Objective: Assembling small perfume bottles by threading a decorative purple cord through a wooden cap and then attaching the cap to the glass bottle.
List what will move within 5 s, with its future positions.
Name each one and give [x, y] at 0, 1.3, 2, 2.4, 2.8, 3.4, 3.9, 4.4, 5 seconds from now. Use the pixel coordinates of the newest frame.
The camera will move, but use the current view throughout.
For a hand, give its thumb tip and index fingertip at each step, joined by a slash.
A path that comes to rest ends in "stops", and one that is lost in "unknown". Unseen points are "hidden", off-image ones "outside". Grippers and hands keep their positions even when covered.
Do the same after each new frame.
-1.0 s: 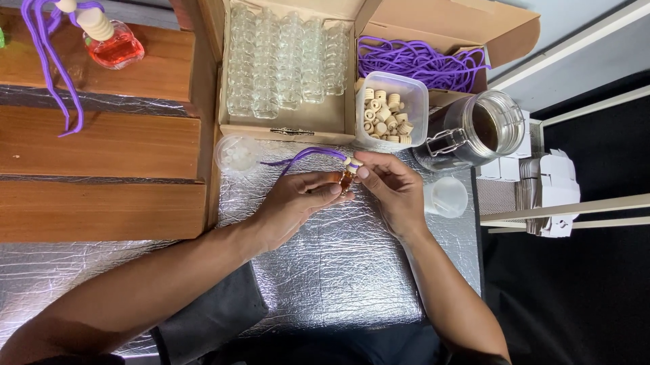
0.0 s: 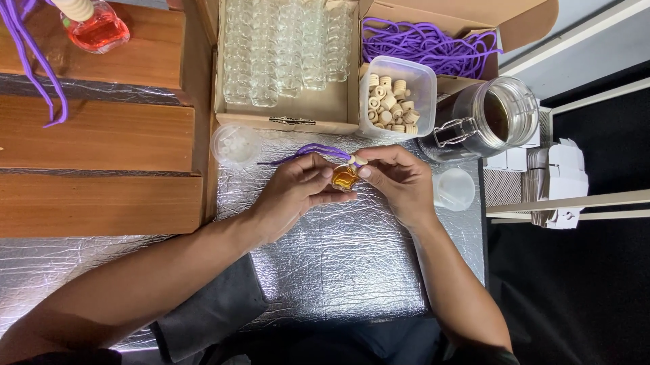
left hand: [333, 176]/[343, 171] [345, 183]/[344, 166] [345, 184]/[347, 170] [337, 167]/[342, 165] [338, 172]/[348, 161] [341, 179]/[360, 187] [346, 192]/[341, 172] [345, 188]/[349, 179] [344, 194]/[340, 183]
right hand: [358, 171]/[361, 150] [351, 175]/[354, 156] [352, 174]/[355, 155] [352, 176]/[355, 156] [355, 174]/[358, 155] [362, 176]/[364, 163] [354, 177]/[359, 165] [355, 177]/[353, 157] [354, 178]/[354, 160]

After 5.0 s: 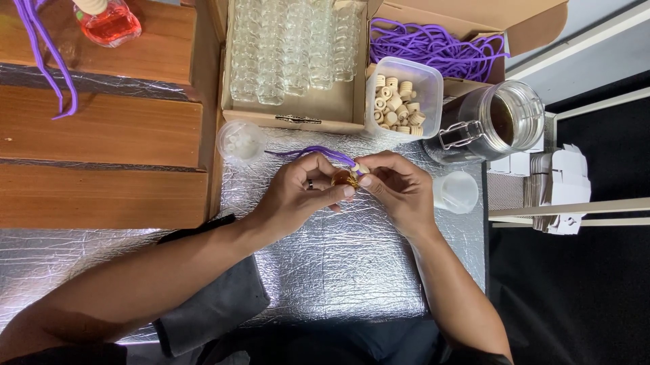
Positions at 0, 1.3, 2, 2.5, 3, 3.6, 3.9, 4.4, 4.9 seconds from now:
small amber perfume bottle with wooden cap and purple cord: [346, 178] [344, 180] [343, 168] [356, 164] [361, 152] [336, 153] stops
left hand: [348, 193]/[344, 182] [347, 194]/[341, 181] [341, 179]/[340, 167] [313, 164]/[329, 166] [331, 173]/[335, 154] [326, 176]/[321, 144] [328, 179]/[317, 137] [349, 216]/[353, 210] [348, 206]/[340, 196]
right hand: [359, 178]/[359, 160] [355, 179]/[354, 162] [350, 179]/[346, 162] [365, 167]/[358, 156] [371, 164]/[369, 148] [352, 162]/[353, 138] [352, 162]/[354, 138] [369, 157]/[364, 145] [372, 155]/[366, 147]

